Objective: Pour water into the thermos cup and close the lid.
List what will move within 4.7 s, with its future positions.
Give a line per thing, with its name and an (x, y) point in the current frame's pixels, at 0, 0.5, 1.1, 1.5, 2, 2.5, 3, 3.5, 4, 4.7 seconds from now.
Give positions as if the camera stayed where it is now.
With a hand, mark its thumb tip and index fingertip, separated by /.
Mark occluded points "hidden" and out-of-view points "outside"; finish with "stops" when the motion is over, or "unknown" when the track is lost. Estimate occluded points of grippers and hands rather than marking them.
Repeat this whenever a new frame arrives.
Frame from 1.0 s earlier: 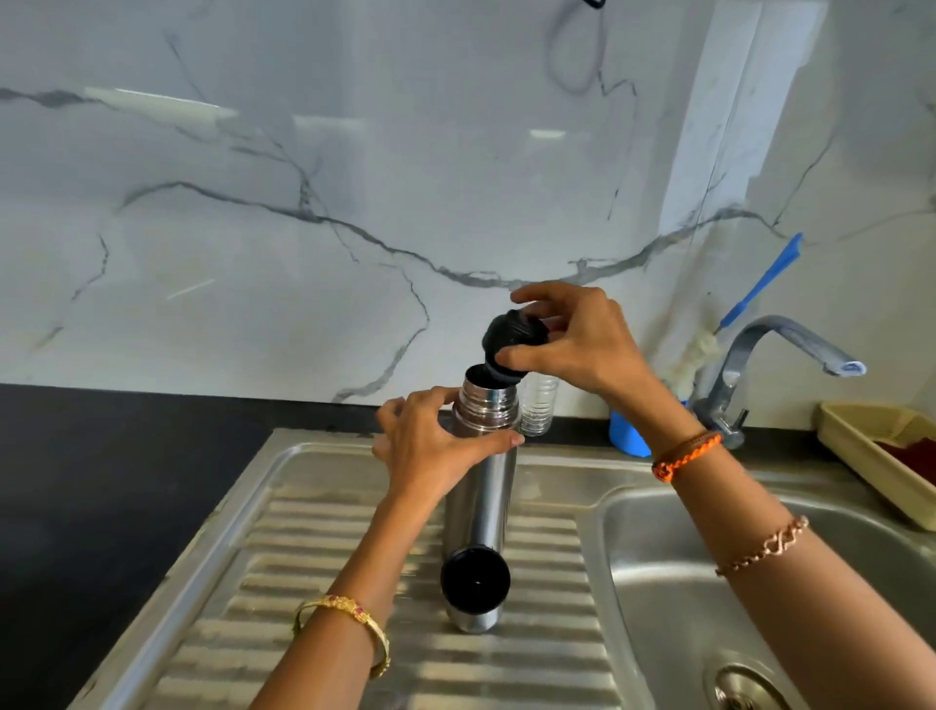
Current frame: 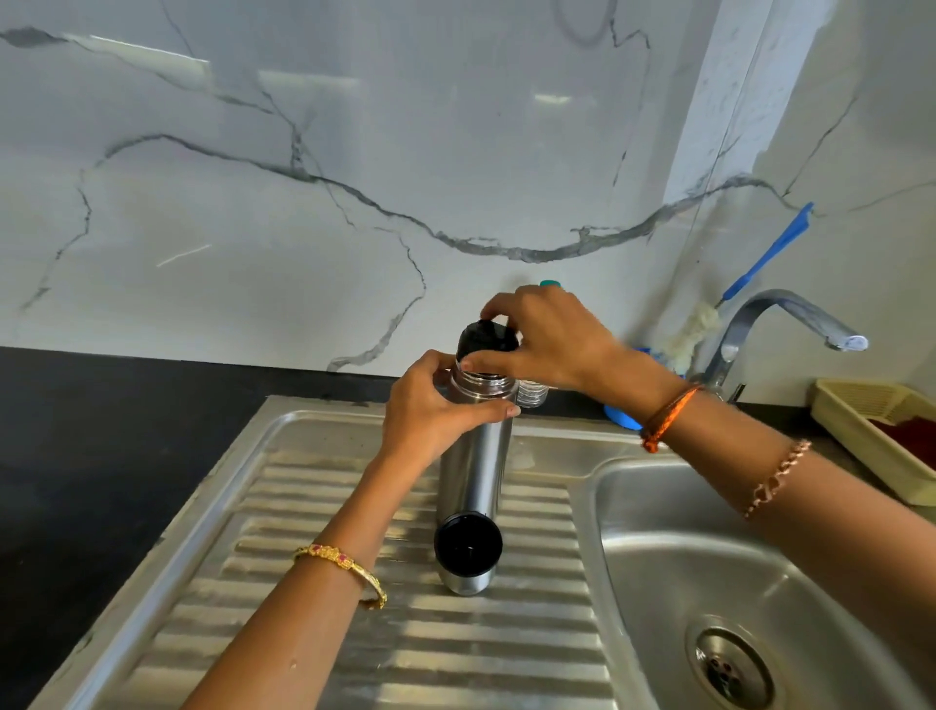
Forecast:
steel thermos flask: (474, 454) (474, 454) (474, 452) (474, 453) (474, 454) (473, 450) (475, 451) (468, 418) (470, 417) (441, 452)
black thermos stopper: (487, 345) (478, 345) (475, 343) (475, 346) (473, 349) (464, 333) (468, 329) (458, 317) (450, 341) (450, 341)
steel thermos cup lid: (468, 552) (468, 552) (468, 552) (468, 552) (468, 552) (468, 552) (468, 552) (468, 552) (468, 552) (545, 513)
left hand: (517, 406)/(469, 368) (518, 409)/(473, 369) (514, 409)/(472, 371) (516, 410)/(471, 371) (517, 408)/(473, 374) (517, 405)/(473, 370) (520, 403)/(471, 361) (474, 427)/(431, 424) (513, 385)/(458, 349) (486, 411)/(430, 373)
right hand: (464, 353)/(477, 310) (449, 351)/(510, 338) (442, 357)/(488, 327) (453, 358)/(508, 329) (454, 366)/(516, 338) (449, 354)/(488, 334) (464, 357)/(470, 328) (444, 309)/(485, 316) (496, 284)/(515, 286) (513, 522)/(544, 470)

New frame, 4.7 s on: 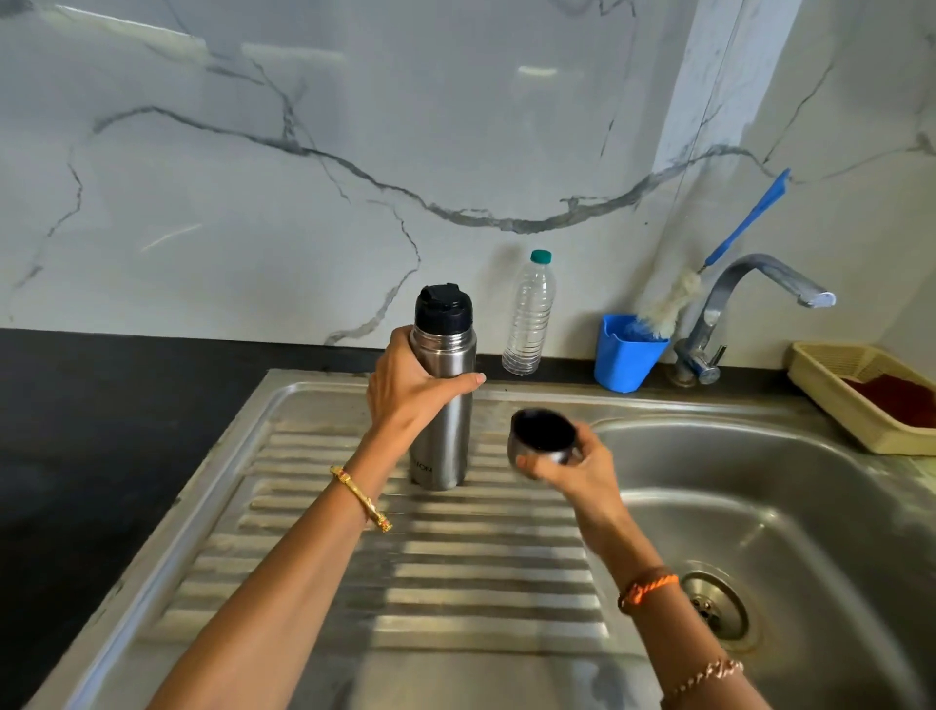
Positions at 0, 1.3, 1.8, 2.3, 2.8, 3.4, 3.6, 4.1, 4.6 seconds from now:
steel thermos flask: (442, 413) (442, 435) stops
steel thermos cup lid: (541, 441) (415, 333) (417, 330) (416, 331) (417, 325) (414, 317) (419, 322) (416, 309) (418, 311)
right hand: (510, 472)/(537, 427) (428, 346)/(444, 302) (403, 321)/(445, 300) (422, 335)/(421, 296) (408, 356)/(448, 305) (409, 341)/(407, 311) (386, 321)/(429, 301) (425, 324)/(464, 304) (416, 334)/(421, 313)

